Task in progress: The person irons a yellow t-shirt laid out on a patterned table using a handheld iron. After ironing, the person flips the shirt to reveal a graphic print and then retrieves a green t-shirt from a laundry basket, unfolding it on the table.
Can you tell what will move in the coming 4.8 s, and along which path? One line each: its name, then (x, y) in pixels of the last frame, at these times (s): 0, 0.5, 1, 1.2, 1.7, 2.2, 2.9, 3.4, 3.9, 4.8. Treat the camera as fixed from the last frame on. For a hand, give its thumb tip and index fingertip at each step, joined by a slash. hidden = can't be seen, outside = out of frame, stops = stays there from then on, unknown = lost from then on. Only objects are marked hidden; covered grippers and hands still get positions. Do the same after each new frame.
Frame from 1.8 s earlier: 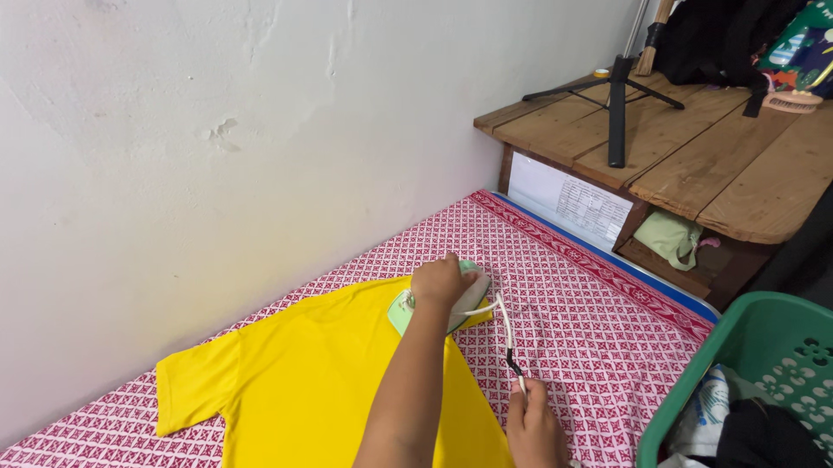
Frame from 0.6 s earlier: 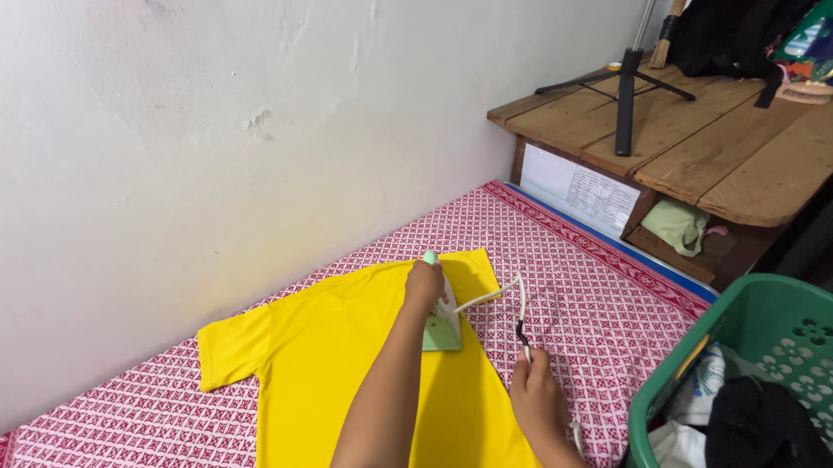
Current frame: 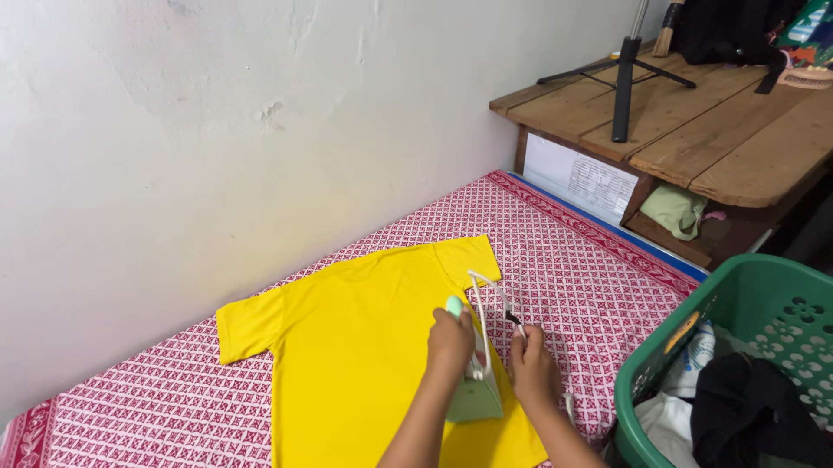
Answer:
green and white iron: (470, 367) (446, 323) (440, 372) (411, 353) (391, 400) (371, 364) (361, 364) (360, 399) (354, 374) (350, 404)
left hand: (466, 309)/(449, 321) (439, 270)/(425, 281) (430, 311)/(418, 326) (400, 297)/(389, 313) (377, 337)/(367, 357) (358, 309)/(348, 324) (345, 309)/(336, 325) (346, 339)/(337, 358) (337, 317)/(330, 335) (337, 342)/(327, 361)
right hand: (517, 334)/(523, 334) (518, 333)/(525, 331) (511, 330)/(514, 329) (486, 340)/(493, 338) (479, 346)/(486, 343) (479, 350)/(484, 339) (478, 356)/(476, 334) stops

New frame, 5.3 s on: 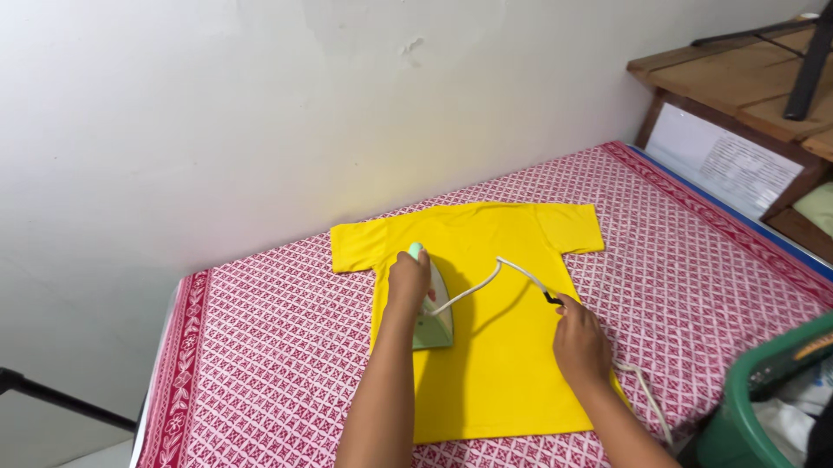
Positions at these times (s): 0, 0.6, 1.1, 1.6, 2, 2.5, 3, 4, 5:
green and white iron: (428, 303) (414, 254) (416, 256) (458, 264) (468, 272) (477, 263) (484, 267) (493, 270) (499, 274)
left hand: (424, 250)/(415, 267) (409, 207)/(405, 219) (422, 209)/(412, 223) (463, 215)/(452, 230) (473, 222)/(461, 235) (480, 214)/(468, 227) (487, 213)/(474, 227) (498, 218)/(485, 231) (507, 222)/(492, 232)

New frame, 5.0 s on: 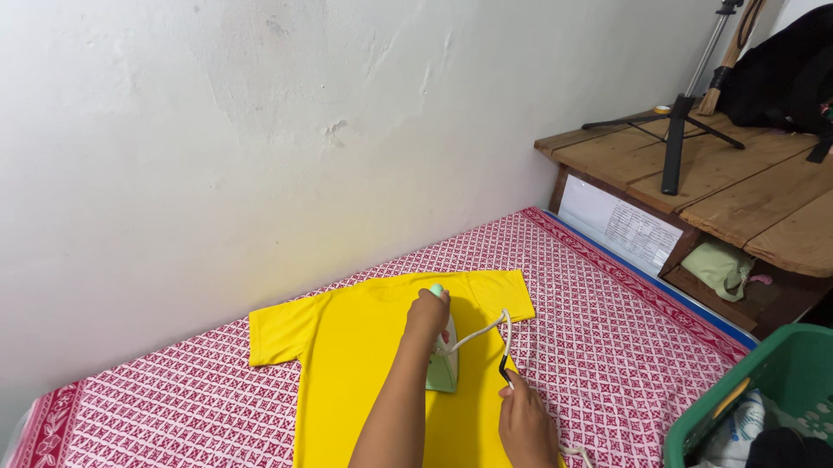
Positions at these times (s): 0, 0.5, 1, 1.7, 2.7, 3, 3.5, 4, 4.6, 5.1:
green and white iron: (441, 344) (443, 337) (446, 337) (447, 336) (448, 336) (464, 333) (588, 283) (609, 296) (607, 302) (607, 302)
left hand: (445, 291)/(431, 300) (448, 286)/(436, 297) (448, 286)/(435, 298) (446, 285)/(435, 299) (448, 291)/(431, 294) (479, 296)/(456, 286) (585, 299)/(563, 282) (602, 323)/(589, 304) (567, 333)/(567, 309) (525, 331)/(513, 308)
right hand: (510, 395)/(513, 376) (509, 395)/(512, 375) (510, 396)/(512, 374) (511, 395)/(513, 375) (511, 392)/(516, 374) (535, 381)/(538, 363) (614, 382)/(631, 365) (605, 380)/(634, 354) (586, 382)/(622, 356) (513, 395)/(540, 369)

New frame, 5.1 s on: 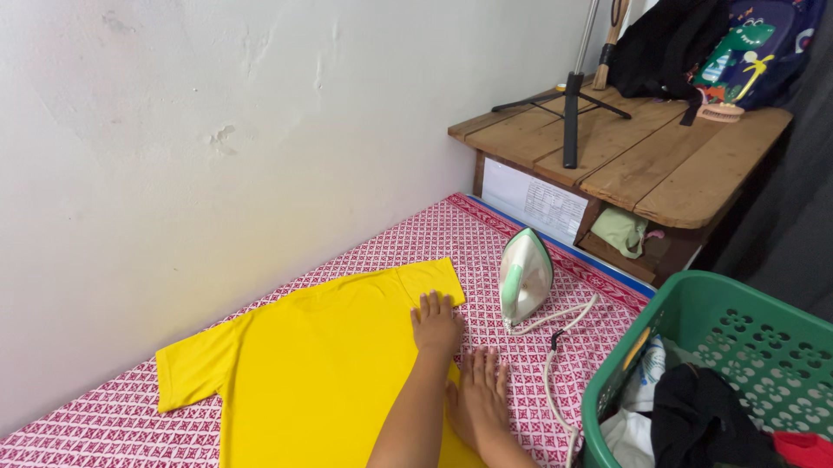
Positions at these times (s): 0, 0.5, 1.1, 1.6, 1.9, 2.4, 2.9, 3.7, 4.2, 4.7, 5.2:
yellow t-shirt with cartoon print: (332, 377) (329, 375) (345, 437) outside outside outside outside outside outside outside outside
left hand: (458, 317)/(445, 296) (442, 303)/(439, 306) (396, 314)/(397, 316) (280, 371)/(287, 360) (333, 393)/(313, 376) outside/(273, 461) outside unknown
right hand: (450, 383)/(474, 352) (451, 389)/(466, 357) (429, 361)/(444, 332) (372, 405)/(363, 398) (363, 419)/(362, 395) outside/(304, 453) outside outside unknown

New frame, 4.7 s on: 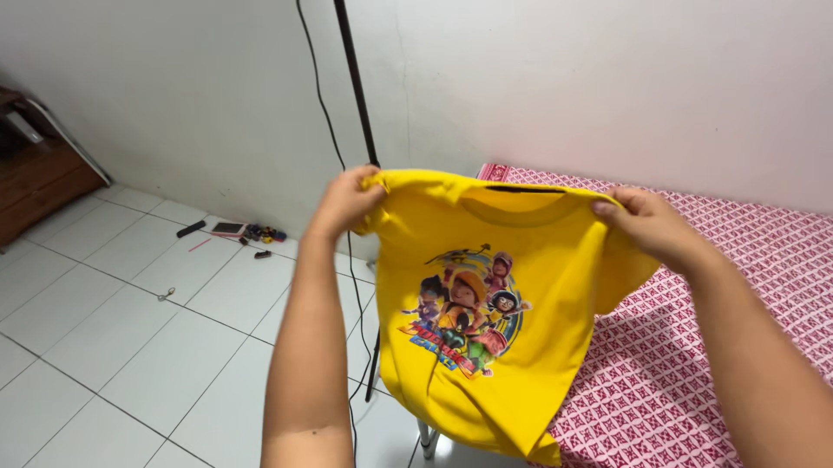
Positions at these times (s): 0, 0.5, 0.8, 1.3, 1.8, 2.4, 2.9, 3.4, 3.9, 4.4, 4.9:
yellow t-shirt with cartoon print: (484, 302) (485, 345) (465, 341) (441, 357) (496, 293) (508, 288) (514, 302) (500, 309) (504, 295) (508, 295) (526, 269)
left hand: (382, 186)/(380, 172) (440, 276)/(437, 267) (390, 257)/(399, 248) (358, 210)/(356, 213) (408, 162)/(401, 156) (438, 178)/(433, 177) (477, 234)/(474, 223) (510, 332)/(514, 310) (444, 317)/(436, 294) (527, 427)/(533, 367) (486, 303)/(487, 285)
right hand: (598, 207)/(593, 213) (547, 310)/(547, 289) (514, 327)/(500, 306) (539, 253)/(522, 274) (599, 211)/(597, 218) (590, 204)/(593, 204) (566, 251)/(575, 226) (612, 257)/(635, 247) (555, 337)/(593, 295) (561, 345)/(572, 314) (509, 387)/(518, 377)

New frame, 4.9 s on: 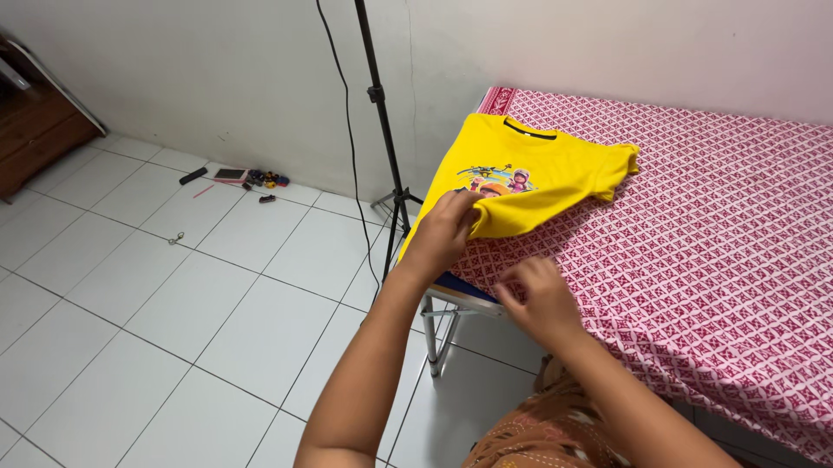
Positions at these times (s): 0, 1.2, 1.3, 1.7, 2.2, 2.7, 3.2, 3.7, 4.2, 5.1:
yellow t-shirt with cartoon print: (514, 182) (509, 191) (508, 193) (502, 188) (501, 192) (497, 199) (488, 210) (497, 223) (506, 226) (508, 224)
left hand: (477, 213)/(478, 197) (416, 264)/(427, 243) (394, 259)/(405, 241) (388, 255)/(386, 239) (406, 280)/(392, 272) (375, 256)/(382, 243) (354, 260)/(369, 250) (444, 146)/(451, 140) (469, 131)/(468, 128) (440, 134)/(437, 127)
right hand: (499, 290)/(507, 281) (508, 246)/(501, 227) (510, 246)/(503, 235) (496, 261)/(496, 246) (515, 264)/(499, 248) (511, 272)/(499, 264) (515, 311)/(505, 296) (591, 177)/(589, 160) (595, 180)/(602, 171) (620, 156)/(636, 151)

